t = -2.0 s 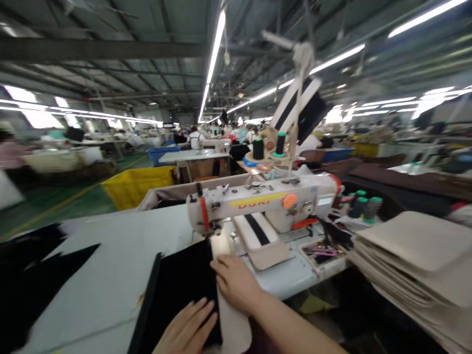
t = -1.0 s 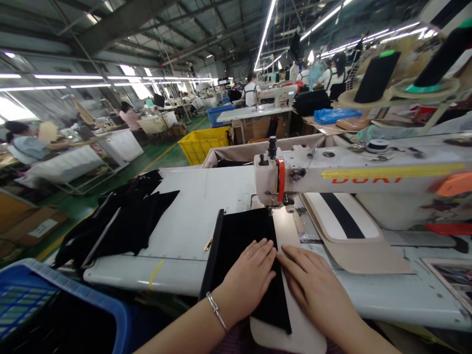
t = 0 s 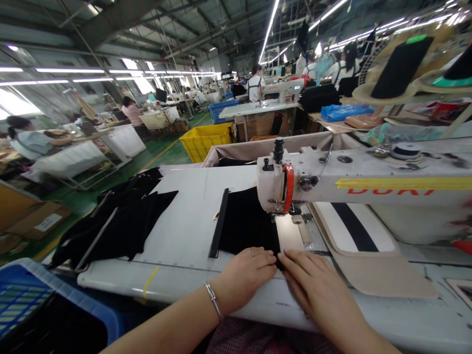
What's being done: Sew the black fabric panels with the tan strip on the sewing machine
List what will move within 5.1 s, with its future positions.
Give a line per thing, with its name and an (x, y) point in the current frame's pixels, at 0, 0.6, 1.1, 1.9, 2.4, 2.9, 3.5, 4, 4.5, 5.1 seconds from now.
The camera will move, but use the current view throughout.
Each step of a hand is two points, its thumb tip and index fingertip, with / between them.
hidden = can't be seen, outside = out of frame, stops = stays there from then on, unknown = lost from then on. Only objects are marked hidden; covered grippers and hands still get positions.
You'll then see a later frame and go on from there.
black fabric panel with zipper: (245, 224) (245, 202) (244, 191) (243, 192) hidden hidden hidden hidden hidden hidden
tan rounded panel: (291, 236) (287, 225) (285, 221) (284, 221) hidden hidden hidden hidden hidden hidden
tan panel with striped face: (354, 227) (354, 227) (354, 227) (354, 227) (354, 227) (354, 238) (363, 227) (327, 265) (287, 307) (281, 290)
left hand: (272, 275)/(279, 272) (267, 240)/(274, 239) (266, 224)/(272, 226) (266, 224)/(272, 225) unknown
right hand: (290, 275)/(279, 257) (284, 255)/(277, 239) (279, 243)/(275, 226) (281, 243)/(275, 227) (282, 243)/(276, 229) (328, 242)/(330, 220) (371, 243)/(358, 216) unknown

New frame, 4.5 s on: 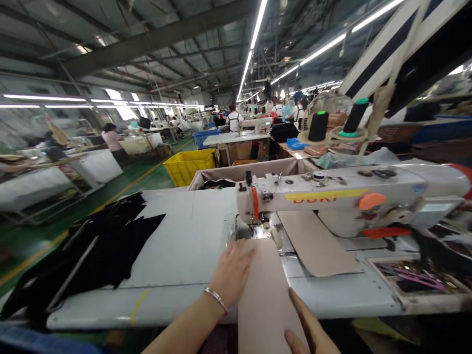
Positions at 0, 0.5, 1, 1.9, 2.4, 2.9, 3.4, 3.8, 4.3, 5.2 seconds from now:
tan panel with striped face: (265, 300) (261, 289) (264, 284) (255, 260) (255, 243) (263, 281) (263, 287) (264, 285) (272, 283) (273, 287)
black fabric panel with zipper: (111, 251) (111, 251) (111, 251) (111, 251) (157, 258) (194, 263) (202, 299) (209, 302) (234, 306) (234, 303)
left hand: (248, 266)/(256, 247) (255, 254)/(258, 242) (255, 253)/(258, 240) unknown
right hand: (289, 326)/(288, 291) (283, 295)/(284, 268) (276, 272)/(272, 263) (264, 259)/(256, 247) (257, 257)/(256, 243) (260, 252)/(255, 241) stops

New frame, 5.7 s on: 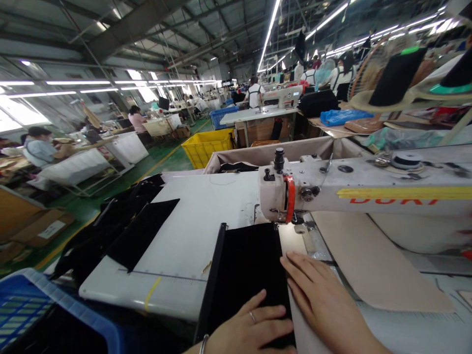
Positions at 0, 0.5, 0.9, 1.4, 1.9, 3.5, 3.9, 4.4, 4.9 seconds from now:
tan panel with striped face: (301, 295) (299, 271) (293, 243) (289, 236) (287, 231) hidden hidden hidden hidden
black fabric panel with zipper: (247, 280) (246, 257) (247, 230) (245, 211) (244, 198) hidden hidden hidden hidden
tan rounded panel: (376, 263) (376, 263) (376, 263) (376, 263) (376, 263) (371, 255) (426, 269) (371, 324) (380, 323)
left hand: outside (280, 338)/(291, 326) (275, 288)/(284, 287) (268, 251)/(279, 252) (267, 231)/(275, 234) (253, 211)/(254, 201) (286, 248)/(288, 243) (335, 307)/(298, 253) (330, 290)/(316, 286)
right hand: (294, 284)/(282, 261) (294, 281)/(282, 259) (293, 281)/(282, 258) (288, 269)/(280, 249) (284, 253)/(279, 235) (362, 287)/(345, 253) (395, 292)/(360, 253) (431, 346)/(426, 299) (405, 279)/(389, 276)

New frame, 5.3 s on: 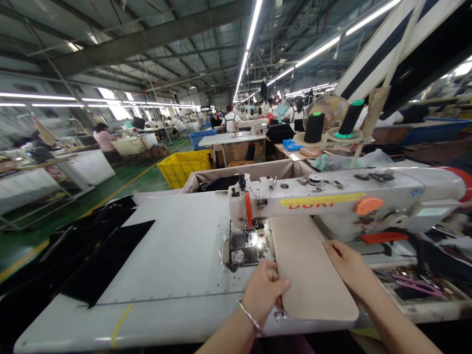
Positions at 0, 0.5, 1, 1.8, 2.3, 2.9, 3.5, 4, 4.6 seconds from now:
tan rounded panel: (308, 268) (292, 282) (272, 300) (256, 288) (248, 280) (247, 289) (257, 295) (267, 296) (268, 294)
black fabric panel with zipper: (105, 261) (105, 261) (105, 261) (105, 261) (105, 261) (166, 282) (129, 289) (223, 303) (228, 294)
tan panel with striped face: hidden (327, 255) (307, 252) stops
right hand: (327, 245)/(323, 249) (333, 243)/(331, 239) unknown

